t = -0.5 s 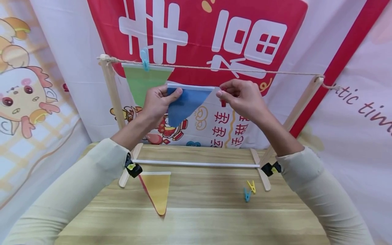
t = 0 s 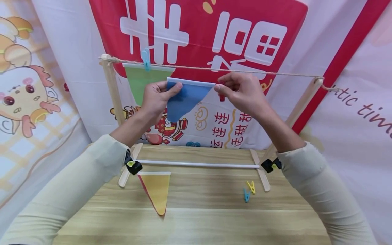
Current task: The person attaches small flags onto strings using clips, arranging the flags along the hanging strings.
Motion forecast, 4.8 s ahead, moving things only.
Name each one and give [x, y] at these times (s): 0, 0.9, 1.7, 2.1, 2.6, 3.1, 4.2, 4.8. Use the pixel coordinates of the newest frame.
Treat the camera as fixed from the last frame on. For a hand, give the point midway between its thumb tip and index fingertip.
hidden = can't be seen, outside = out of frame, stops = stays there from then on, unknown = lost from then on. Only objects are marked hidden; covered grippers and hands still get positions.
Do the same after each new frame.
blue triangular flag: [187, 96] [190, 90] stops
red clothespin: [222, 94] [217, 80] [209, 63] [203, 60] [199, 64] stops
left hand: [178, 83] [182, 76] [183, 74] [183, 74] [183, 72] [183, 71] [181, 75] [180, 86]
right hand: [212, 85] [208, 70] [204, 46] [200, 43] [195, 48] [192, 53] [195, 57] [203, 57]

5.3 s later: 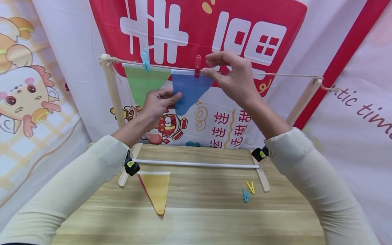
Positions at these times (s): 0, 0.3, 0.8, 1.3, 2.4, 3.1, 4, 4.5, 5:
left hand: [178, 91] [176, 94] [177, 100] [176, 106] [171, 117] [167, 124] [167, 135] [165, 143] [164, 146]
right hand: [201, 63] [199, 73] [200, 80] [204, 91] [213, 114] [219, 123] [223, 136] [223, 144] [223, 150]

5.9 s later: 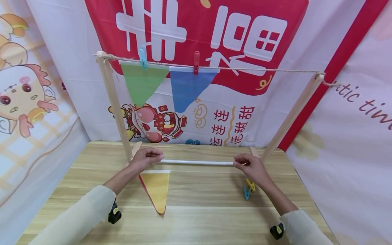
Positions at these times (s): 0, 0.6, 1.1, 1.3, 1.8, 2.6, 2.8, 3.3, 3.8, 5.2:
yellow triangular flag: [157, 188] [157, 188] [157, 188] [157, 188] [157, 188] [159, 187] [159, 187] [169, 181] [169, 183] [174, 173]
yellow clothespin: [251, 184] [251, 184] [251, 184] [251, 184] [252, 187] [253, 187] [253, 187] [252, 185] [251, 184] [246, 170]
left hand: [161, 154] [157, 161] [154, 169] [153, 171] [151, 172] [151, 171] [152, 170] [158, 167] [163, 166] [171, 156]
right hand: [231, 161] [236, 167] [242, 173] [244, 174] [243, 178] [242, 182] [242, 181] [242, 181] [241, 181] [238, 168]

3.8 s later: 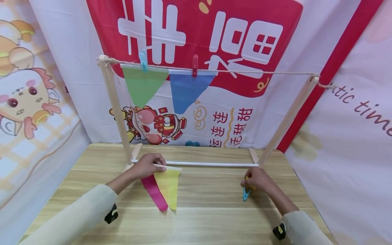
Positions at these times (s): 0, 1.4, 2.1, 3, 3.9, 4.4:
yellow triangular flag: [168, 184] [174, 173] [179, 168] [189, 163] [191, 153] [199, 146]
yellow clothespin: [250, 184] [245, 171] [241, 161] [242, 149] [241, 141] [241, 135]
left hand: [163, 167] [171, 157] [176, 154] [185, 147] [184, 139] [193, 131]
right hand: [240, 181] [237, 169] [232, 158] [234, 147] [233, 141] [232, 136]

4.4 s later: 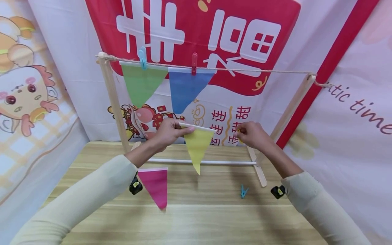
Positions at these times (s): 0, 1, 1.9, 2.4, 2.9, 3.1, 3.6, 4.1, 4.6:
yellow triangular flag: [198, 144] [210, 132] [213, 120] [216, 115] [220, 112] [221, 109] [226, 106] [231, 103] [234, 98]
yellow clothespin: [239, 133] [240, 121] [244, 105] [246, 98] [246, 91] [244, 87] [243, 82] [243, 73] [241, 64]
left hand: [192, 129] [200, 116] [202, 103] [203, 99] [206, 95] [207, 92] [211, 90] [218, 84] [219, 80]
right hand: [231, 134] [231, 118] [236, 98] [238, 90] [237, 83] [235, 79] [234, 72] [234, 63] [234, 54]

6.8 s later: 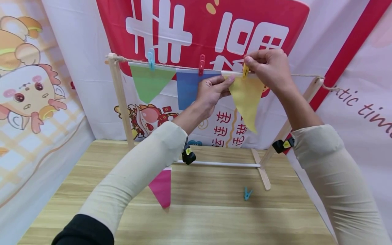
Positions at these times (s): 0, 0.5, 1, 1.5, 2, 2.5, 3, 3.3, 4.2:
left hand: [230, 77] [230, 77] [231, 81] [225, 84] [219, 88] [213, 94] [207, 100] [206, 104] [195, 116]
right hand: [240, 57] [241, 58] [244, 55] [249, 52] [253, 54] [251, 66] [249, 79] [249, 88] [253, 101]

